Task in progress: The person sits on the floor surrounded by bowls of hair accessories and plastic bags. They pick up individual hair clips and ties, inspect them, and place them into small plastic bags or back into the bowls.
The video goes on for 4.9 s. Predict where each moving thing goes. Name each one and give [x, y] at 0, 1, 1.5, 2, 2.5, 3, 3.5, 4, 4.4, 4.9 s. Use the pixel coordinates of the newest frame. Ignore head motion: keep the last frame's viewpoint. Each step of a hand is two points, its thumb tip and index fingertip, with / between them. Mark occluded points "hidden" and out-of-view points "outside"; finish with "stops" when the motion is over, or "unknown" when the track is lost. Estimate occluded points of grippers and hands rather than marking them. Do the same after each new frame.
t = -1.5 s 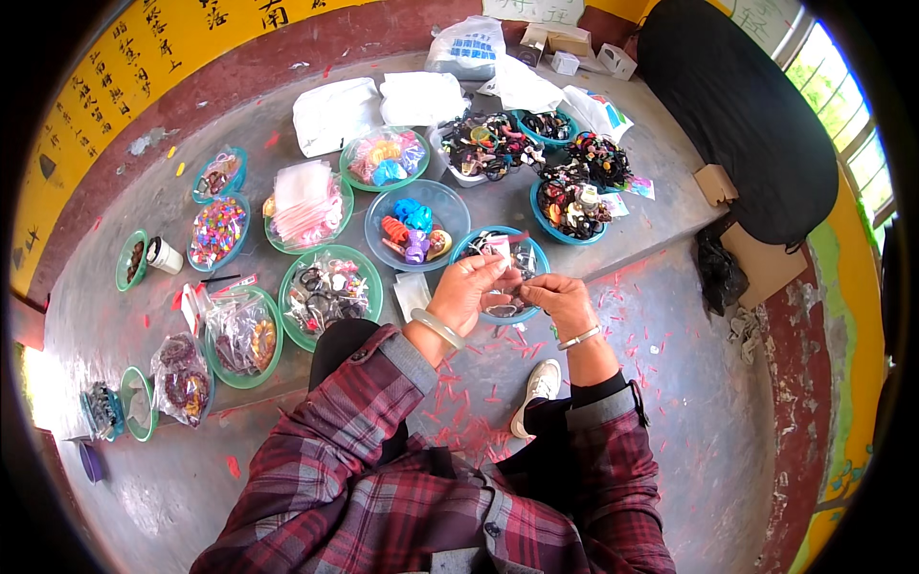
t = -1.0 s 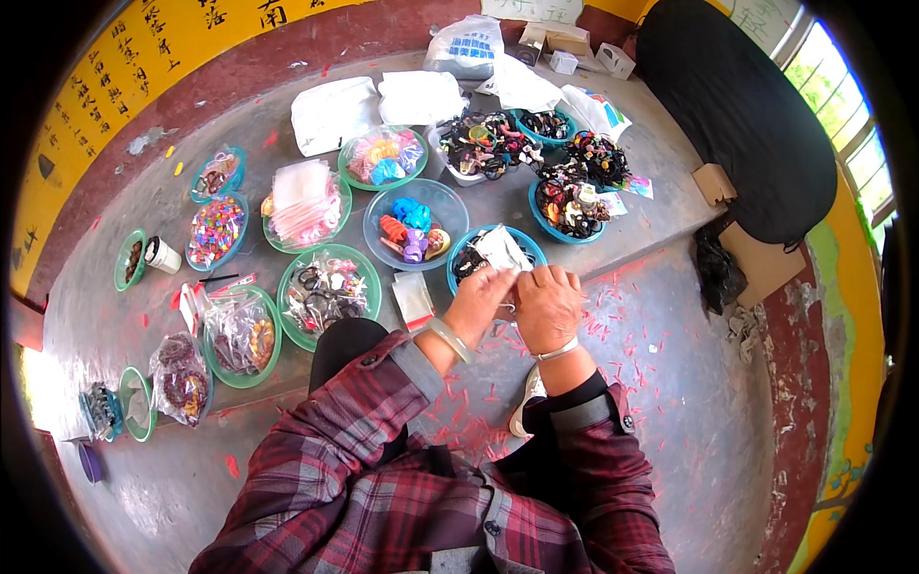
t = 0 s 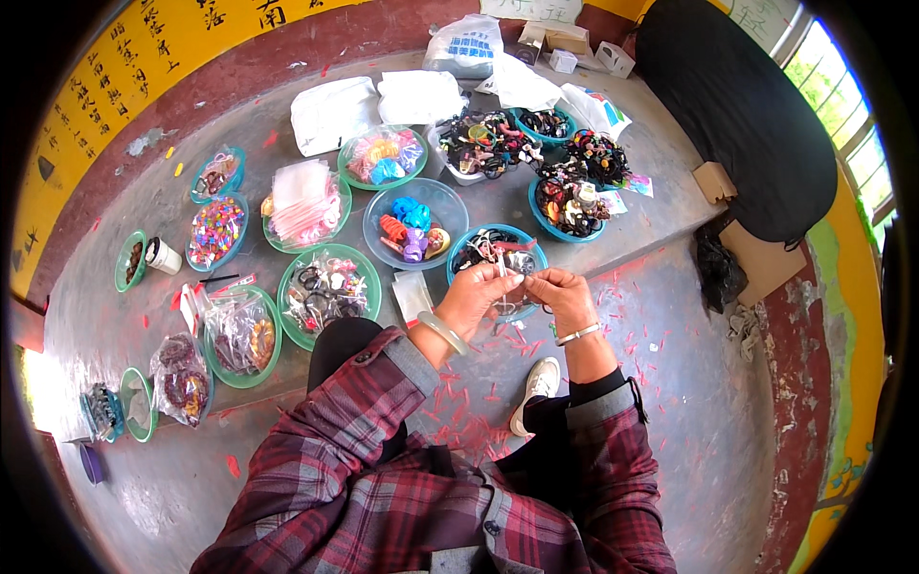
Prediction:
small clear self-seal plastic bag: [513, 265] [520, 265] [509, 260] [502, 264] [498, 275] [508, 278] [510, 282] [494, 274] [467, 214] [466, 233]
thin red adhesive backing strip: [511, 247] [502, 239] [498, 236] [498, 238] [499, 255] [516, 261] [518, 267] [497, 254] [460, 195] [463, 211]
left hand: [514, 275]/[518, 279] [520, 278]/[516, 278] [499, 267]/[507, 267] [497, 260]/[504, 261] [495, 259]/[502, 258] [506, 274]/[511, 274] [505, 278]/[511, 280] [497, 262]/[508, 263] [461, 212]/[466, 215] [461, 225]/[467, 236]
right hand: [530, 280]/[527, 281] [525, 283]/[536, 285] [529, 280]/[536, 270] [520, 288]/[520, 285] [511, 296]/[513, 293] [524, 285]/[519, 271] [522, 288]/[523, 285] [509, 285]/[505, 276] [544, 254]/[541, 244] [496, 288]/[496, 287]

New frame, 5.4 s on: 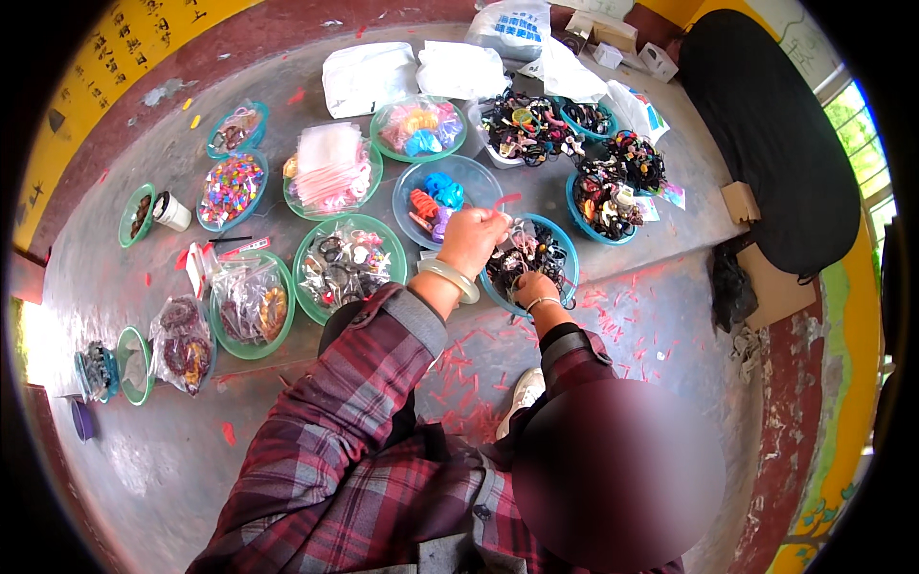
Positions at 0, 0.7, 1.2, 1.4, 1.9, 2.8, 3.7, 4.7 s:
small clear self-seal plastic bag: [510, 221] [512, 224] [503, 220] [515, 224] [549, 265] [557, 278] stops
black hair tie with blue charm: hidden hidden [560, 249] [581, 241] [578, 264] [564, 270] stops
thin red adhesive backing strip: [508, 199] [509, 202] [503, 196] [513, 199] [548, 249] hidden hidden hidden
left hand: [506, 217]/[508, 225] [508, 223]/[509, 226] [502, 216]/[503, 219] [511, 215]/[514, 224] [548, 260]/[544, 265] [548, 276]/[554, 270] [557, 265]/[563, 257] [559, 259]/[566, 258]
right hand: [520, 290]/[521, 286] [522, 292]/[520, 291] [566, 251]/[568, 251] [587, 248]/[590, 243] [586, 276]/[589, 266] [574, 276]/[570, 269] [581, 263]/[584, 251] [577, 265]/[576, 256]

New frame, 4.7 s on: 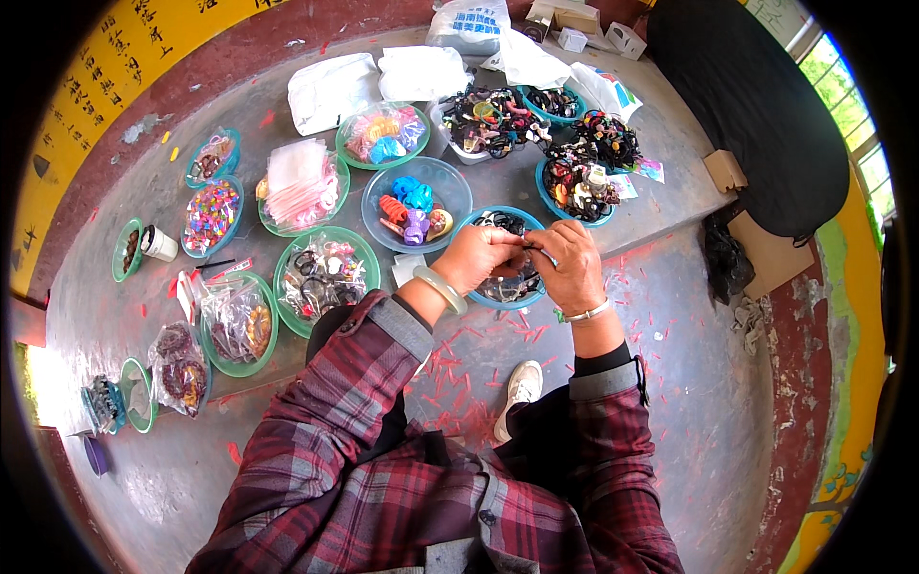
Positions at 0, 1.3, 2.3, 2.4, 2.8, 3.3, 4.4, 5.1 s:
thin red adhesive backing strip: hidden [529, 226] [531, 232] [532, 224] [533, 221] [534, 233] [535, 247] hidden
left hand: [519, 245]/[529, 243] [510, 230]/[521, 234] [511, 229]/[521, 227] [508, 226]/[518, 226] [508, 224]/[521, 226] [514, 233]/[528, 233] [515, 250]/[524, 236] [512, 264]/[521, 242]
right hand: [538, 249]/[534, 239] [531, 253]/[533, 245] [537, 240]/[533, 240] [536, 241]/[532, 241] [543, 238]/[538, 239] [557, 235]/[550, 237] [533, 247]/[531, 240] [533, 253]/[532, 250]

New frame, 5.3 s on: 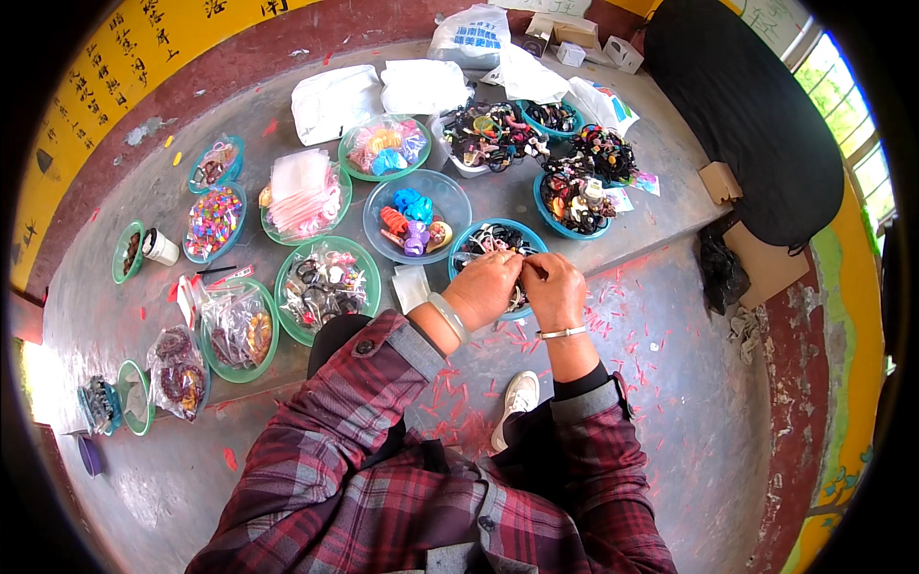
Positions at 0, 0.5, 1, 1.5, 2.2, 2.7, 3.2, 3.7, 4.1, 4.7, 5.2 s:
small clear self-seal plastic bag: [520, 280] [519, 282] [518, 287] [516, 287] [516, 278] [488, 261] [488, 262] [487, 263] [492, 263] [495, 264] [512, 275]
black hair tie with blue charm: hidden hidden hidden hidden [516, 278] [489, 262] [490, 262] [488, 263] [493, 265] [497, 266] [514, 277]
thin red adhesive backing strip: hidden hidden hidden hidden [532, 259] [589, 260] hidden hidden hidden hidden hidden
left hand: [513, 275]/[521, 258] [513, 279]/[520, 270] [509, 286]/[516, 278] [511, 287]/[517, 279] [514, 255]/[523, 256] [480, 228]/[492, 233] [482, 230]/[492, 233] [482, 231]/[493, 236] [484, 230]/[496, 238] [491, 235]/[503, 241] [504, 239]/[517, 246]
right hand: [531, 265]/[531, 262] [533, 268]/[532, 265] [529, 275]/[530, 276] [531, 275]/[531, 275] [546, 260]/[544, 256] [605, 262]/[601, 261] [617, 292]/[623, 287] [635, 266]/[627, 266] [651, 263]/[636, 256] [645, 258]/[638, 253] [530, 264]/[530, 259]

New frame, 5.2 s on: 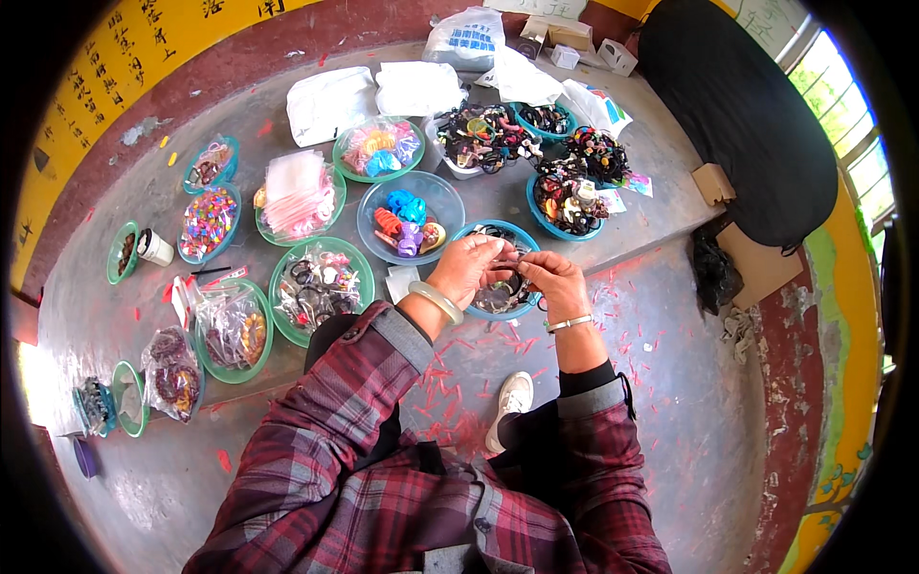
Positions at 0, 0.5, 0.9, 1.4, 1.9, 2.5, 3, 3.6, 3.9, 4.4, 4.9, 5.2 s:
small clear self-seal plastic bag: [505, 276] [507, 281] [510, 282] [512, 280] [513, 276] [513, 278] [515, 279] [512, 284] [504, 271] [517, 256] [517, 269] [394, 233]
black hair tie with blue charm: [507, 277] [510, 282] [513, 283] [513, 283] [513, 281] [516, 279] [518, 280] [515, 288] [504, 271] [518, 255] [517, 269] [395, 235]
left hand: [497, 240]/[510, 246] [509, 256]/[514, 253] [504, 252]/[514, 251] [500, 246]/[514, 249] [502, 249]/[511, 252] [509, 247]/[517, 257] [508, 243]/[519, 257] [514, 258]/[517, 265] [493, 239]/[499, 243] [489, 229]/[493, 231] [490, 256]/[495, 256] [370, 233]/[377, 236]
right hand: [523, 264]/[523, 259] [528, 263]/[527, 259] [533, 262]/[528, 252] [539, 264]/[532, 256] [544, 259]/[537, 246] [534, 262]/[532, 257] [538, 260]/[537, 259] [535, 256]/[531, 258] [540, 251]/[530, 256] [535, 262]/[535, 257] [544, 260]/[536, 258] [545, 265]/[536, 267]

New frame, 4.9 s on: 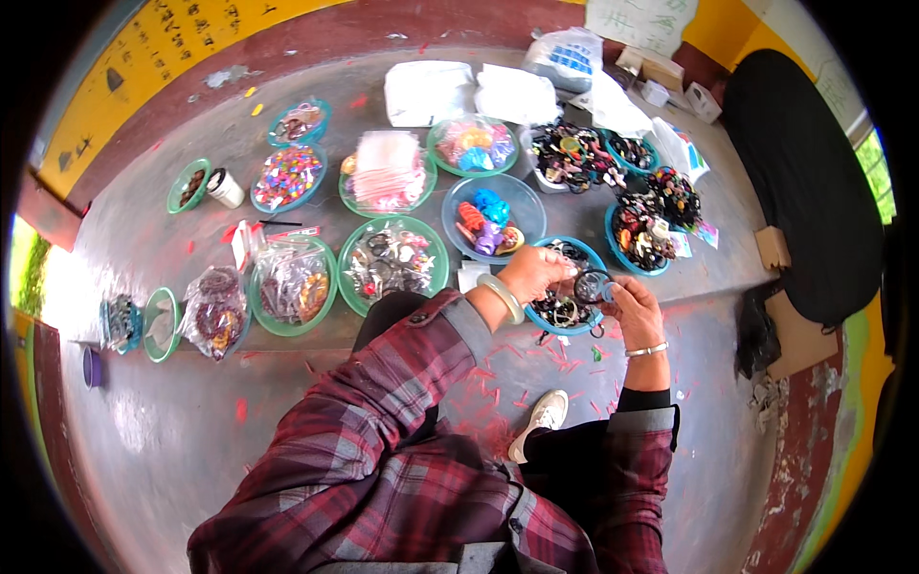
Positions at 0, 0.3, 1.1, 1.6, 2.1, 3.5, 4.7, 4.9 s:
small clear self-seal plastic bag: [592, 287] [488, 227] [379, 276] [385, 264] stops
black hair tie with blue charm: [593, 287] [491, 228] [381, 279] [386, 266] [393, 263] stops
left hand: [571, 270]/[574, 271] [468, 221]/[471, 226] [354, 256]/[356, 255] [398, 291]/[395, 267] [398, 291]/[398, 264] [266, 342]/[269, 342] [295, 320]/[296, 321] [294, 321]/[296, 322]
right hand: [618, 285]/[610, 281] [617, 289]/[608, 290] [575, 313]/[571, 315] [574, 318]/[571, 320] [568, 321]/[566, 323] [550, 330]/[549, 334] [537, 337]/[540, 340] [536, 337]/[538, 340]

